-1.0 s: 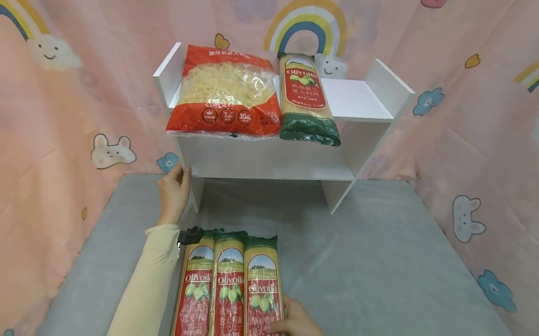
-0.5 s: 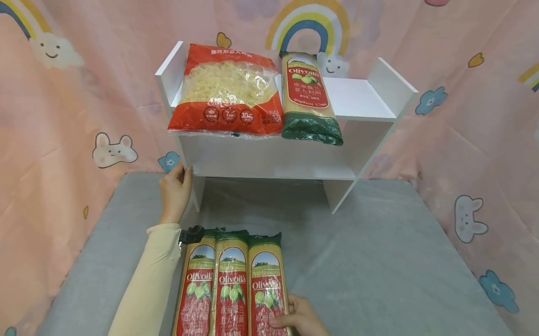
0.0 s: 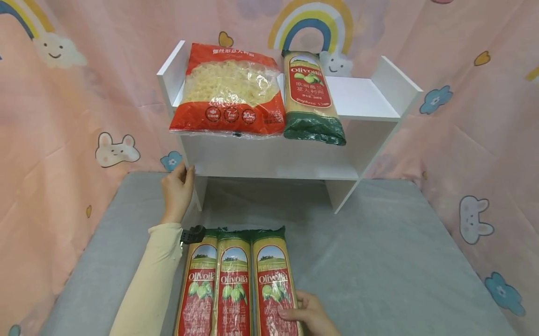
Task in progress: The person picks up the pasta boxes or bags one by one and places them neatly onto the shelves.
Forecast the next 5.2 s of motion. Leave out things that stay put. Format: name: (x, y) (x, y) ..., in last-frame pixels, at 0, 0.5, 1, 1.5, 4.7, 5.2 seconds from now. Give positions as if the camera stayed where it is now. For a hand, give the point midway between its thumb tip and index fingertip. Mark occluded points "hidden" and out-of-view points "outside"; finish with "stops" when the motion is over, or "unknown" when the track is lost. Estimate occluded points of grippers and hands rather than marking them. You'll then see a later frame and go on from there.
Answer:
green and gold spaghetti pack: (275, 292) (296, 278) (317, 266) (345, 255) hidden (370, 123)
right hand: (284, 301) (305, 281) (328, 270) (357, 254) unknown

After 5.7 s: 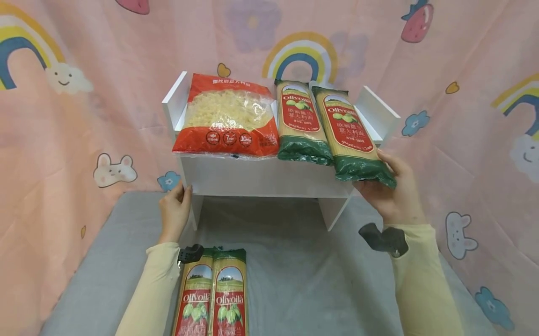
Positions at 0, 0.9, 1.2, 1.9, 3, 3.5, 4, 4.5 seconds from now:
green and gold spaghetti pack: (349, 131) (344, 123) stops
right hand: (378, 149) (371, 153) (371, 152) (351, 198) (299, 272) (278, 296) (259, 318) (255, 323)

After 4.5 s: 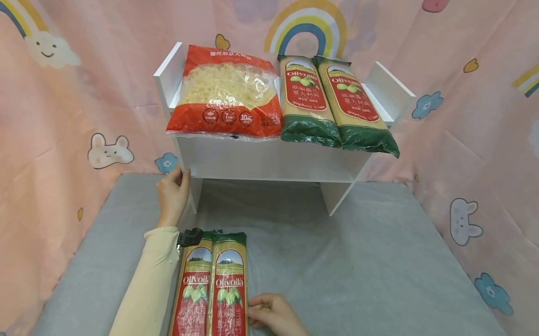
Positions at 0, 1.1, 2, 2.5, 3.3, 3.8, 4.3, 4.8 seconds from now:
green and gold spaghetti pack: (229, 296) (228, 296) (226, 297) (226, 300) (226, 308) stops
right hand: (255, 307) (249, 307) (246, 304) (240, 308) stops

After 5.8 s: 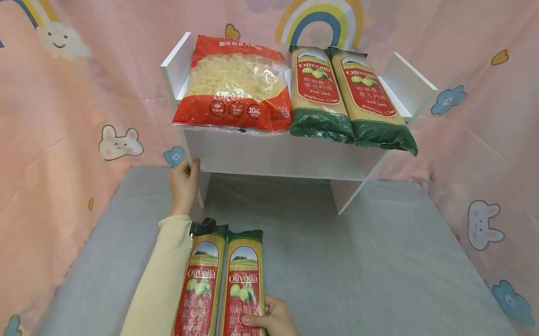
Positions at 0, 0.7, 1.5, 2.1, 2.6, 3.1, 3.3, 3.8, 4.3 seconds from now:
green and gold spaghetti pack: (243, 295) (264, 279) (272, 256) (267, 238) (260, 204) (258, 174) (256, 173) (257, 172) (251, 161)
right hand: (250, 306) (270, 286) (280, 264) (276, 241) (269, 205) (268, 175) (264, 190) (263, 203) (265, 191)

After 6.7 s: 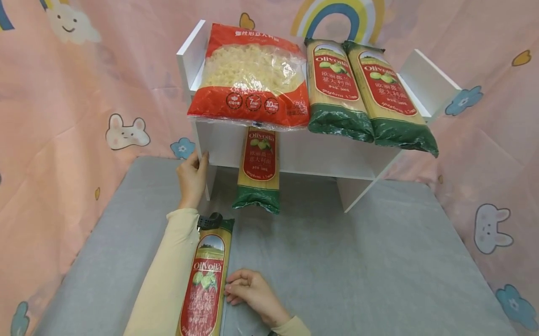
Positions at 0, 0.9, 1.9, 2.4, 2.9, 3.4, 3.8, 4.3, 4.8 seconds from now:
right hand: (234, 282) (230, 289) (227, 289) (227, 289) (223, 293) (220, 282) (213, 289) (213, 290) (206, 297)

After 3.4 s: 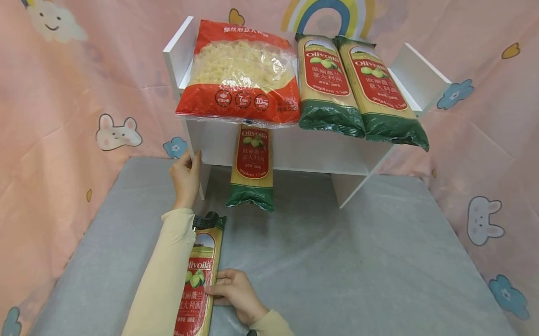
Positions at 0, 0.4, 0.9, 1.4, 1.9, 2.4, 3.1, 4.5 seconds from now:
green and gold spaghetti pack: (195, 283) (195, 283) (195, 284) (195, 288) (195, 289) (215, 292) (280, 283) (306, 213)
right hand: (215, 282) (208, 289) (208, 289) (202, 297) (200, 297) (223, 301) (286, 290) (314, 212)

